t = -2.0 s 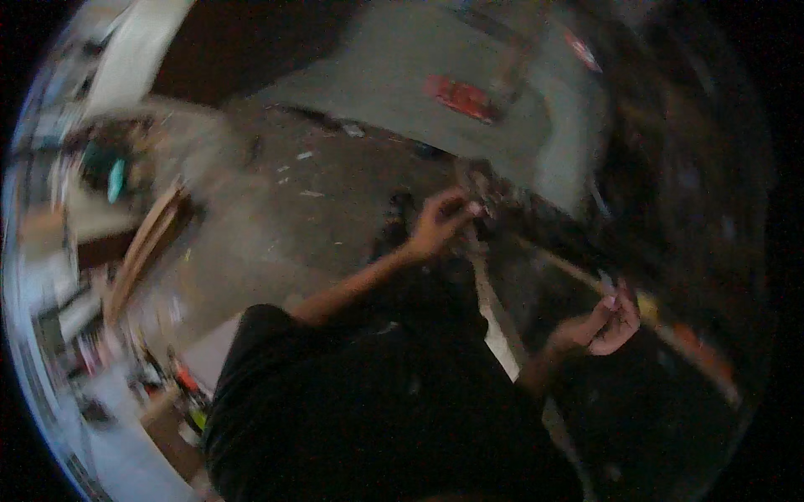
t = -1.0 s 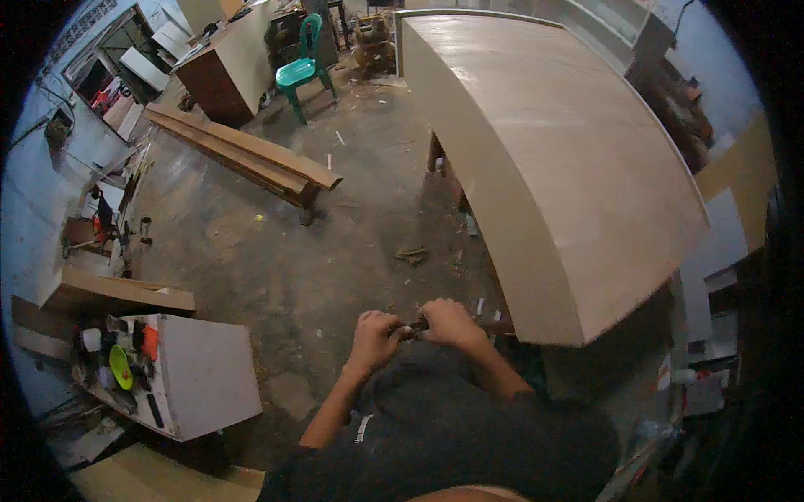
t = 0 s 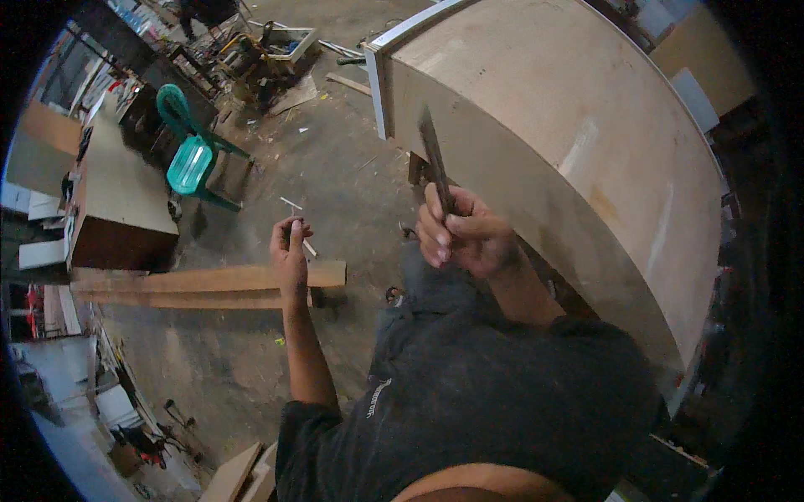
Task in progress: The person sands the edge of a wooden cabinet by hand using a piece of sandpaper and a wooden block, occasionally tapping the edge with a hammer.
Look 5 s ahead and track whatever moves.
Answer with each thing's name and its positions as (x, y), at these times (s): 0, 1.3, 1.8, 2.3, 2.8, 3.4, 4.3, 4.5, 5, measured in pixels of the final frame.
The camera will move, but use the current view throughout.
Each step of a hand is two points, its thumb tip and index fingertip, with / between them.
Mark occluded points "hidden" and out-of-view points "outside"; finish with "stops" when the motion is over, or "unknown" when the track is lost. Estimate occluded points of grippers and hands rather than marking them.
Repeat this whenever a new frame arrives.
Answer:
slotted metal plane blade: (436, 169) (414, 92) (405, 37) (387, 31) (382, 26) (374, 12) (371, 10) (376, 6) (402, 28)
left hand: (295, 222)/(301, 221) (357, 70)/(356, 63) (370, 88)/(369, 72) (385, 99)/(397, 72) (391, 110)/(405, 73) (402, 99)/(401, 51) (366, 77)/(391, 52) (375, 76)/(399, 50) (386, 88)/(406, 62)
right hand: (457, 220)/(437, 215) (422, 101)/(427, 94) (404, 40)/(412, 32) (397, 23)/(394, 10) (390, 16)/(387, 9) outside outside outside outside

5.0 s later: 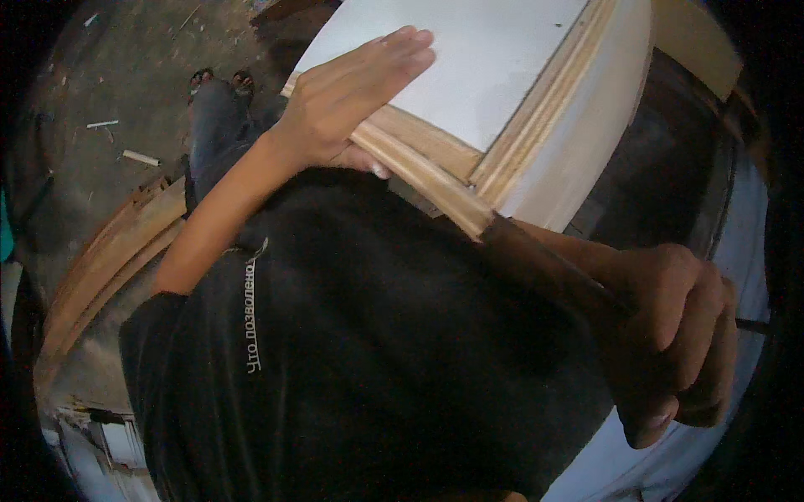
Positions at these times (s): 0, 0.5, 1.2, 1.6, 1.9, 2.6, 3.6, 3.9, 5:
slotted metal plane blade: (565, 270) (600, 255) (595, 237) (582, 230) (585, 232) (568, 240) (556, 243) (551, 264) (486, 275)
left hand: (400, 173)/(426, 49) (414, 159)/(443, 69) (380, 127)/(402, 92) (359, 140)/(376, 109) (359, 142)/(375, 112) (349, 149)/(371, 116) (361, 146)/(373, 120) (348, 135)/(354, 105) (267, 73)/(272, 66)
right hand: (666, 405)/(674, 371) (653, 422)/(667, 392) (661, 396)/(663, 379) (667, 399)/(672, 387) (694, 386)/(689, 383) (675, 402)/(680, 383) (665, 401)/(658, 389) (629, 375)/(614, 358) (523, 277)/(504, 258)

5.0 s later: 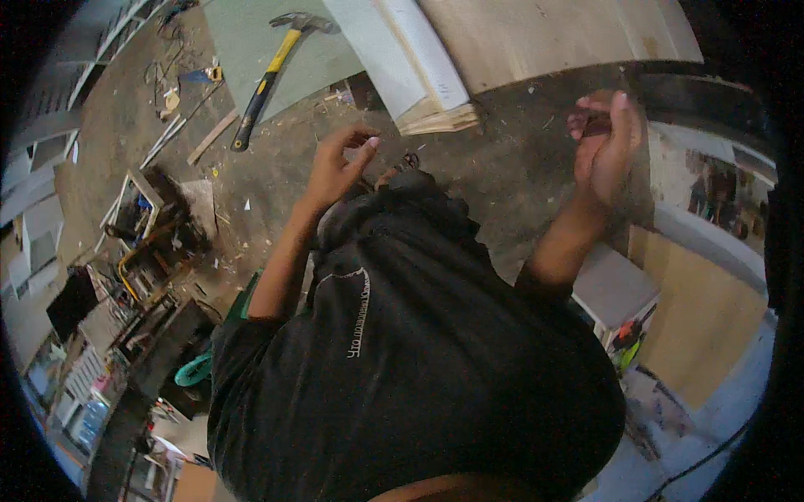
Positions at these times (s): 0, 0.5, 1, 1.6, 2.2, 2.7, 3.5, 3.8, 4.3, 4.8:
slotted metal plane blade: (595, 123) (518, 171) (356, 169) (377, 128) (375, 121) (379, 120) (393, 136) (388, 136) (386, 136) (399, 129)
left hand: (376, 142)/(375, 136) (419, 123)/(453, 43) (427, 86)/(453, 54) (454, 68)/(456, 27) (439, 74)/(451, 40) (436, 78)/(459, 37) (389, 132)/(457, 69) (372, 132)/(453, 80) (370, 96)/(447, 53) (381, 126)/(456, 73)
right hand: (621, 98)/(594, 98) (528, 195)/(516, 180) (334, 181)/(344, 161) (356, 123)/(382, 105) (349, 126)/(383, 102) (357, 120)/(383, 101) (378, 130)/(368, 120) (363, 113)/(350, 114) (340, 132)/(356, 110) (362, 118)/(357, 109)

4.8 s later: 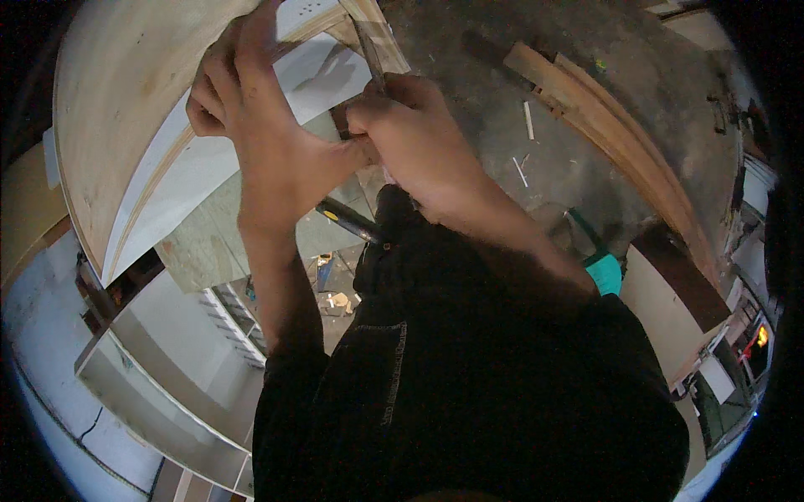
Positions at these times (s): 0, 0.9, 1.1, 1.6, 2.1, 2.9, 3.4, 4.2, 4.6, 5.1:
slotted metal plane blade: (374, 65) (408, 71) (406, 67) (400, 61) (402, 61) (409, 68) hidden hidden (418, 71) (421, 71)
claw hammer with yellow and black handle: (339, 216) (339, 216) (339, 216) (339, 216) (339, 216) (339, 216) (339, 216) (339, 216) (378, 293) (428, 385)
left hand: (371, 88)/(277, 4) (420, 147)/outside (423, 154)/outside (403, 119)/outside (436, 136)/(325, 81) (470, 141)/(426, 98) (430, 76)/outside (385, 45)/(378, 41) (364, 2)/(379, 5) (359, 14)/(365, 18)
right hand: (354, 113)/(344, 119) (401, 124)/(401, 106) (402, 129)/(386, 98) (390, 120)/(399, 124) (396, 106)/(398, 116) (397, 103)/(430, 119) (390, 99)/(410, 109) (349, 231)/(364, 201) (407, 255)/(421, 241) (463, 281)/(429, 258)

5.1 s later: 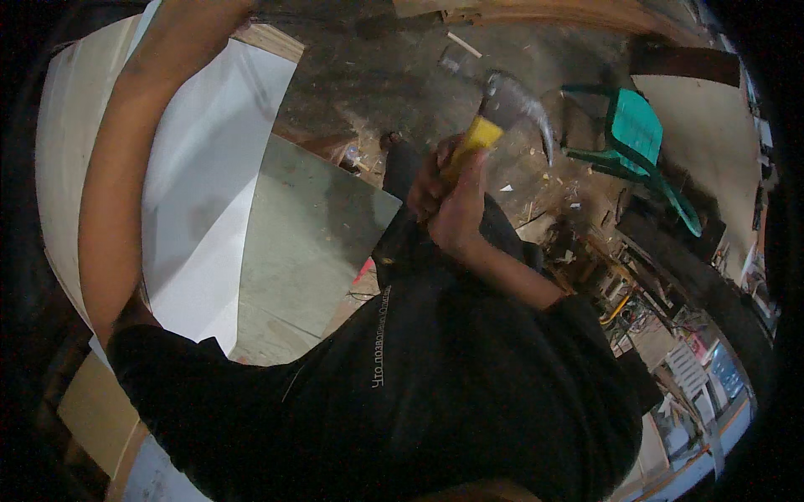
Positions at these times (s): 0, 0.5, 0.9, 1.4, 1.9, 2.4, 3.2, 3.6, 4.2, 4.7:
slotted metal plane blade: (290, 26) (287, 19) (292, 17) (291, 21) (291, 23) (302, 15) (296, 16) (292, 16) (283, 11) (282, 13)
claw hammer with yellow and black handle: (462, 156) (383, 140) (379, 149) (375, 138) (380, 138) (379, 151) (367, 142) (361, 137) (363, 160) (356, 124)
left hand: (214, 28)/(222, 29) (221, 22)/(227, 22) (220, 18)/(221, 19) (216, 20)/(221, 20) (213, 21)/(214, 21) (229, 13)/(226, 13) (223, 12)/(222, 10) (225, 12)/(221, 9) (223, 5)/(230, 3) (225, 8)/(223, 8)
right hand: (485, 148)/(439, 161) (390, 109)/(370, 144) (414, 111)/(371, 140) (396, 109)/(365, 146) (405, 101)/(373, 141) (411, 107)/(375, 148) (401, 96)/(367, 145) (390, 97)/(360, 144) (399, 122)/(358, 161) (377, 81)/(356, 132)

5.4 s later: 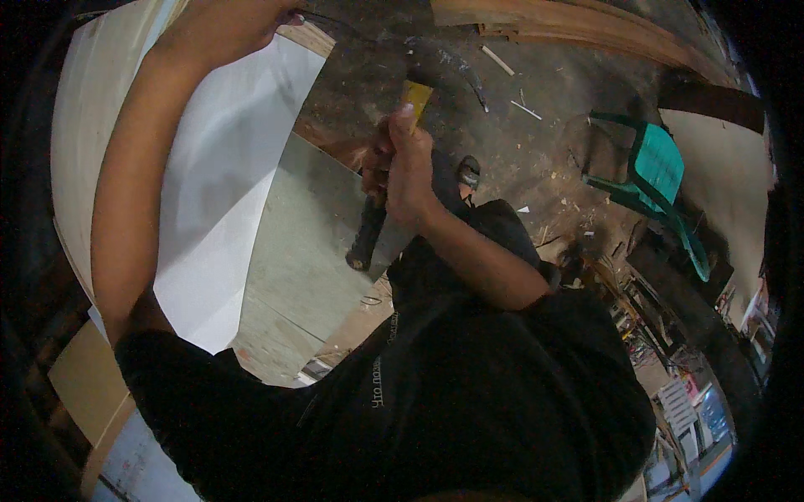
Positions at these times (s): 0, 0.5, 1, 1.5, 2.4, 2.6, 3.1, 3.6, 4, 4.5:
slotted metal plane blade: (332, 21) (320, 21) (321, 13) (313, 21) hidden hidden hidden hidden hidden hidden
claw hammer with yellow and black handle: (397, 141) (397, 151) (392, 126) (491, 104) (456, 44) (491, 15) outside (509, 18) (487, 67) (477, 86)
left hand: (264, 17)/(267, 13) (255, 23)/(259, 19) (273, 11)/(276, 10) (288, 21)/(287, 19) outside (259, 3)/outside outside outside/(297, 3) (290, 3)/(285, 7) (282, 11)/(287, 23)
right hand: (410, 99)/(390, 148) (406, 100)/(384, 149) (394, 85)/(383, 126) (494, 61)/(480, 100) (380, 33)/(414, 26) (382, 34)/(414, 16) outside (447, 17)/outside (462, 60)/(457, 34) (449, 80)/(448, 45)

